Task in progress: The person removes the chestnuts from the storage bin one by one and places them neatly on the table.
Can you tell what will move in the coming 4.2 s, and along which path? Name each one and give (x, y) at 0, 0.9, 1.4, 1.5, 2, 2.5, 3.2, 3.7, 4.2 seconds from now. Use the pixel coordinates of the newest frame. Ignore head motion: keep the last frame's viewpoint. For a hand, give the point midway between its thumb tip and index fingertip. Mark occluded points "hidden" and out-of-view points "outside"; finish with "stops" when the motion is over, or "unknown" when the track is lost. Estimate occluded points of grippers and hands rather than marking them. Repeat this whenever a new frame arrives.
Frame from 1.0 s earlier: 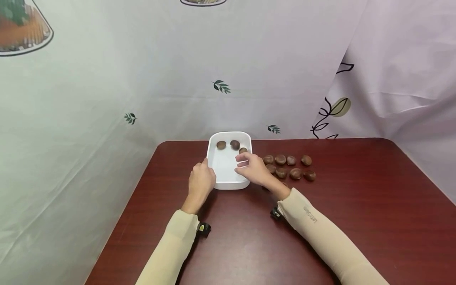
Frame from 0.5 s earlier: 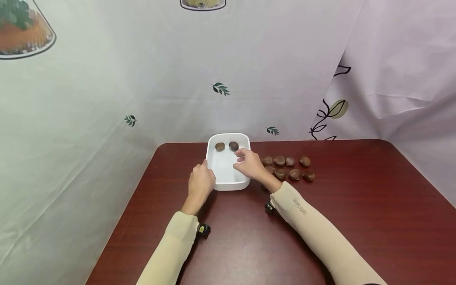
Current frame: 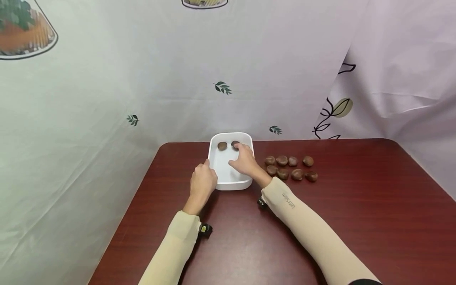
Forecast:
brown chestnut: hidden hidden (233, 159) (233, 160) (231, 161) (229, 165) (227, 160) (255, 163) (291, 173)
right hand: (229, 154) (229, 154) (227, 161) (227, 162) (225, 164) (223, 167) (221, 161) (249, 165) (285, 175)

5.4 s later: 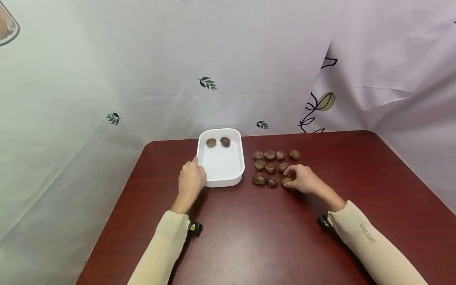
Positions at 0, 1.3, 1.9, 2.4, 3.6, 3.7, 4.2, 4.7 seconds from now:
right hand: (283, 182) (254, 180) (258, 185) (259, 186) (258, 189) (257, 189) (242, 176) (220, 153)

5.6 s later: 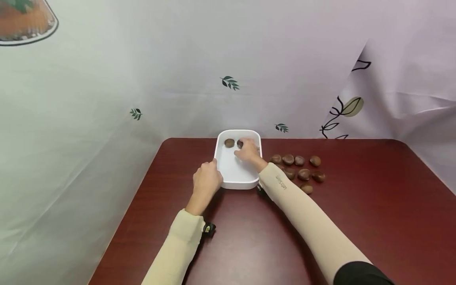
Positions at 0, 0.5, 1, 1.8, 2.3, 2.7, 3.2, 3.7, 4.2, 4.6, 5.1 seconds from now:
dark brown chestnut: (240, 144) (239, 146) (240, 148) (253, 153) (316, 179) (325, 186) (323, 188) stops
right hand: (235, 147) (233, 147) (232, 151) (246, 154) (311, 180) (322, 188) (321, 191) (321, 185) (285, 151) (247, 141) (234, 142)

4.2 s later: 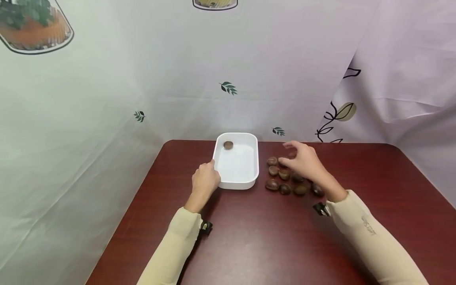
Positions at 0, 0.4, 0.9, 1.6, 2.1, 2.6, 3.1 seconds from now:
brown chestnut: (228, 145) (228, 145) (228, 145) (228, 145) (226, 144) (223, 148) (221, 156)
right hand: (280, 152) (244, 143) (232, 144) (226, 147) (224, 148) (223, 149) (214, 159)

